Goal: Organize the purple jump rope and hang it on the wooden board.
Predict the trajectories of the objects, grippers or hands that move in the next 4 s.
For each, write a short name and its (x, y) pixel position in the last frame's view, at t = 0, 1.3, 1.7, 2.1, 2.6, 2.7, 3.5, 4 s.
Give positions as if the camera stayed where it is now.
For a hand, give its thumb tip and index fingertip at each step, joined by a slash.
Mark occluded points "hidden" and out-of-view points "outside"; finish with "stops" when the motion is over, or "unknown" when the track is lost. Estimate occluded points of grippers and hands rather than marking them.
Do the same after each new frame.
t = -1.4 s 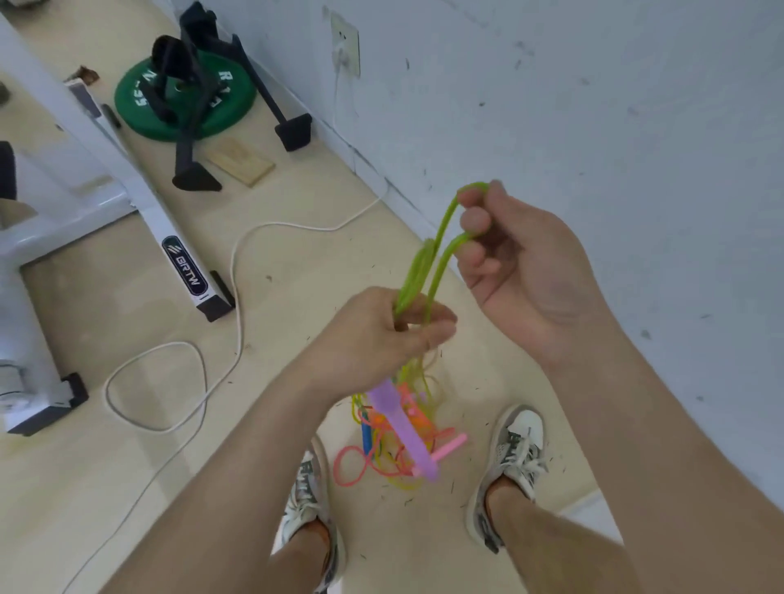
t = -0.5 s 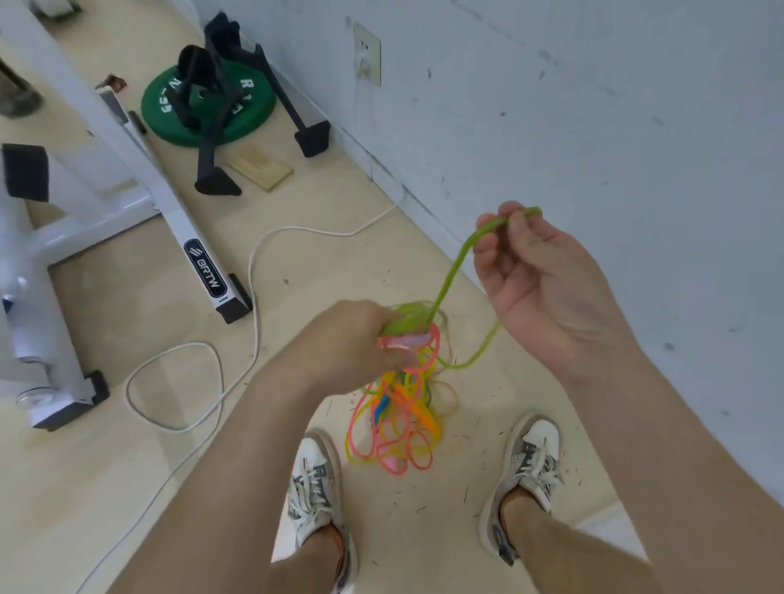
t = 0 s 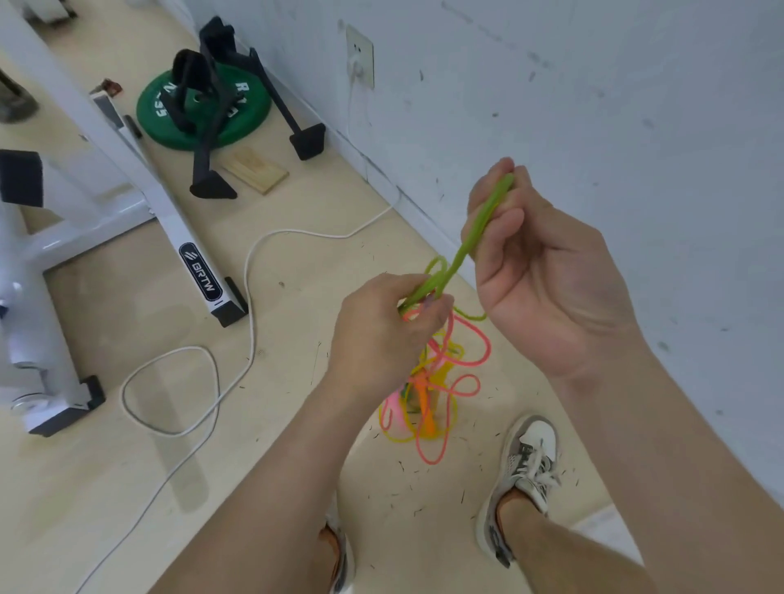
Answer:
purple-handled jump rope with green cord: (441, 279) (378, 350) (409, 322) (419, 327) (378, 339) (382, 331) (456, 301) (439, 276)
tangled bunch of pink, orange and yellow jump ropes: (429, 389) (392, 442) stops
left hand: (447, 294)/(444, 298) (354, 235)/(370, 255) (407, 267)/(411, 274) (383, 241)/(395, 244) (319, 245)/(315, 241) (322, 249)/(312, 247) (449, 306)/(458, 337) (385, 256)/(390, 271)
right hand: (503, 179)/(495, 170) (397, 364)/(383, 368) (378, 322)/(371, 296) (393, 338)/(393, 325) (366, 343)/(360, 354) (361, 334)/(353, 344) (439, 262)/(436, 293) (458, 265)/(446, 300)

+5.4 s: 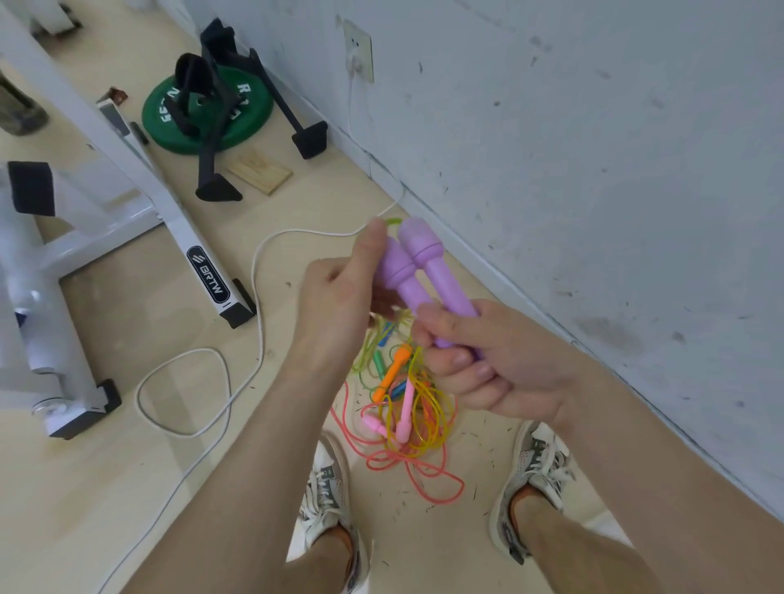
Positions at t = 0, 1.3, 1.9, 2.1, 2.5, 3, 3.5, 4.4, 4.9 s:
purple-handled jump rope with green cord: (423, 272) (426, 405) (481, 273) (487, 316) (445, 410) (460, 304) (473, 306) (418, 339) (464, 277)
left hand: (377, 222)/(400, 294) (451, 364)/(437, 369) (458, 311)/(448, 322) (481, 333)/(458, 345) (463, 355)/(473, 348) (444, 333)/(428, 357) (484, 337)/(472, 345) (389, 329)/(382, 334) (441, 315)/(433, 342)
right hand: (416, 312)/(427, 339) (461, 455)/(487, 456) (474, 306)/(495, 322) (482, 330)/(509, 352) (478, 443)/(507, 433) (471, 383)/(498, 378) (496, 343)/(509, 345) (431, 308)/(453, 395) (515, 237)/(490, 325)

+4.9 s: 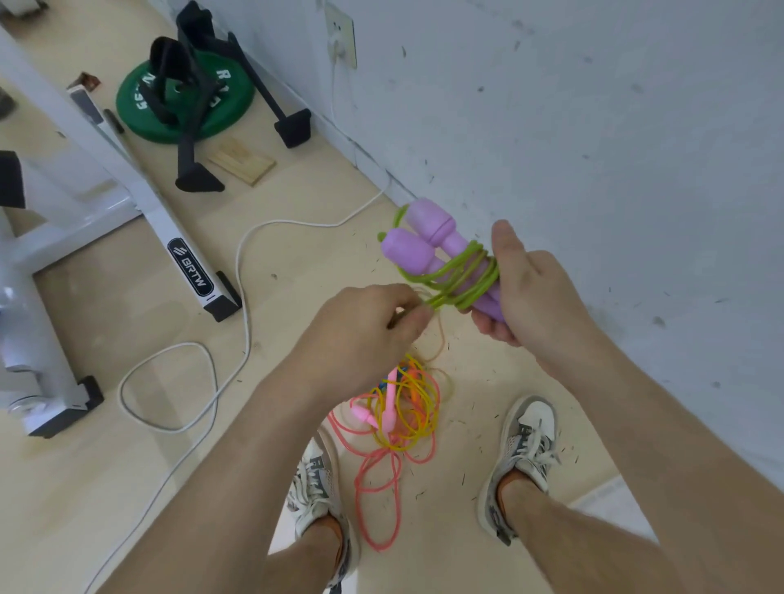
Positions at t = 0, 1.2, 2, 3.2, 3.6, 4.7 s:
purple-handled jump rope with green cord: (447, 263) (421, 308) (438, 281) (451, 318) (401, 377) (459, 281)
left hand: (425, 302)/(418, 329) (377, 310)/(392, 302) (426, 314)/(404, 330) (458, 354)/(451, 351) (417, 335)/(411, 325) (405, 397)/(422, 375)
right hand: (498, 222)/(473, 311) (446, 244)/(478, 334) (488, 245)/(475, 301) (477, 296)/(483, 333) (410, 303)/(429, 366) (489, 250)/(476, 308)

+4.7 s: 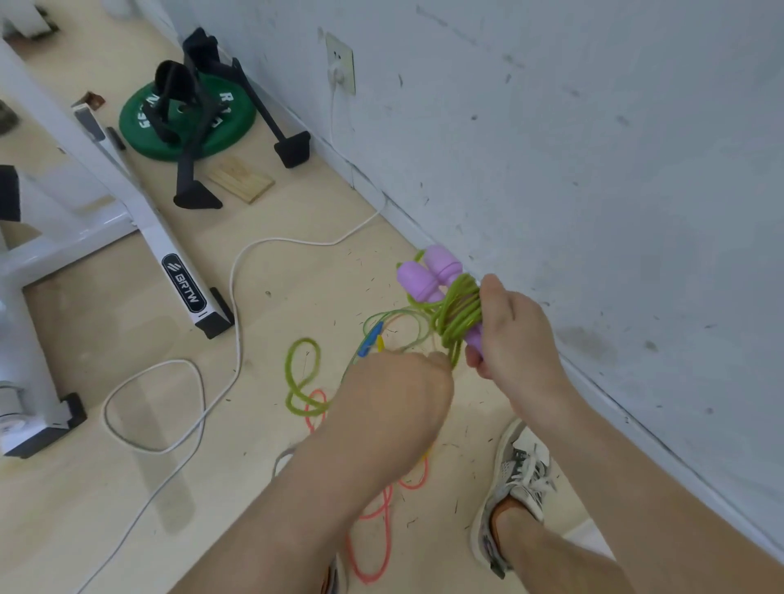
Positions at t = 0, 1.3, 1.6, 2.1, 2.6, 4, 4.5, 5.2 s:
purple-handled jump rope with green cord: (451, 304) (426, 339) (436, 319) (444, 332) (438, 352) (463, 325) (451, 333) (452, 329)
left hand: (395, 421)/(412, 398) (417, 362)/(396, 365) (423, 337)/(414, 357) (428, 336)/(399, 352) (419, 338)/(425, 339) (356, 249)/(409, 280) (367, 286)/(408, 282) (410, 332)/(416, 326)
right hand: (480, 273)/(468, 331) (435, 304)/(460, 375) (467, 284)/(469, 340) (454, 304)/(487, 332) (414, 360)/(414, 346) (476, 338)/(419, 340) (472, 369)/(426, 327) (459, 340)/(435, 356)

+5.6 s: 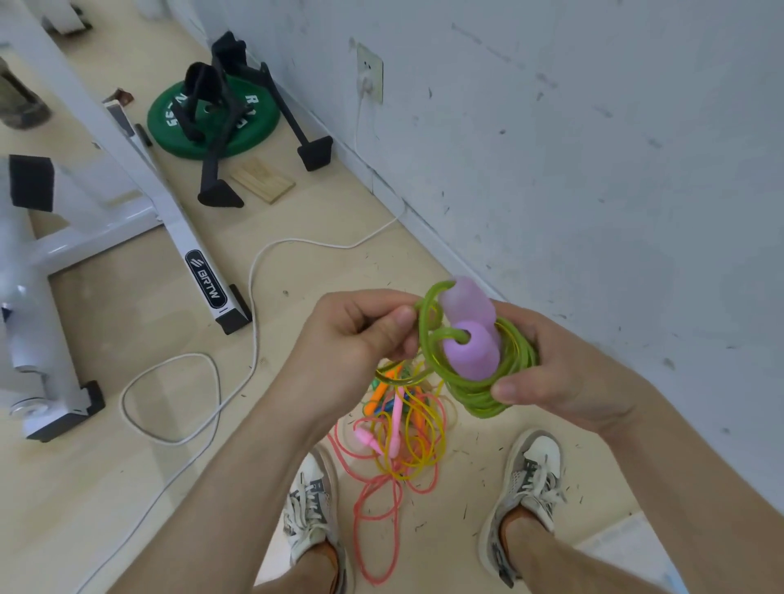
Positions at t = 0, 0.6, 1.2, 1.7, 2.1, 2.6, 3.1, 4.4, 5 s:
purple-handled jump rope with green cord: (473, 349) (463, 350) (467, 346) (453, 332) (462, 350) (427, 367) (448, 345) (518, 384) hidden
left hand: (413, 310)/(444, 321) (416, 304)/(424, 304) (410, 337)/(417, 331) (488, 359)/(452, 386) (429, 329)/(401, 357) (409, 359)/(396, 377) (426, 343)/(422, 359) (536, 253)/(539, 286) unknown
right hand: (489, 392)/(437, 328) (480, 402)/(437, 348) (464, 385)/(472, 358) (444, 360)/(471, 348) (445, 385)/(454, 328) (431, 388)/(419, 332) (436, 370)/(446, 325) (473, 317)/(456, 335) unknown

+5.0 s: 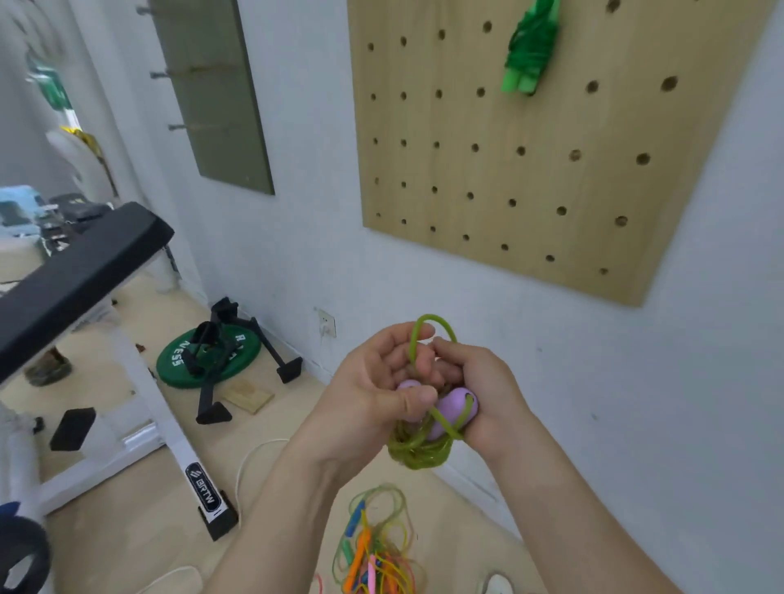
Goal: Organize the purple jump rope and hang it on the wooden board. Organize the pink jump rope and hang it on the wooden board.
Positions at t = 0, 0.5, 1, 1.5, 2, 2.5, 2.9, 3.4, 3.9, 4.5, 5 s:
purple-handled jump rope with green cord: (429, 426) (403, 277) (374, 6) outside outside outside outside outside outside outside hidden
left hand: (438, 402)/(442, 336) (398, 266)/(393, 245) outside outside outside outside outside outside outside outside (332, 444)/(345, 438)
right hand: (425, 343)/(431, 356) (393, 224)/(377, 205) outside outside outside outside outside outside outside outside (384, 425)/(387, 418)

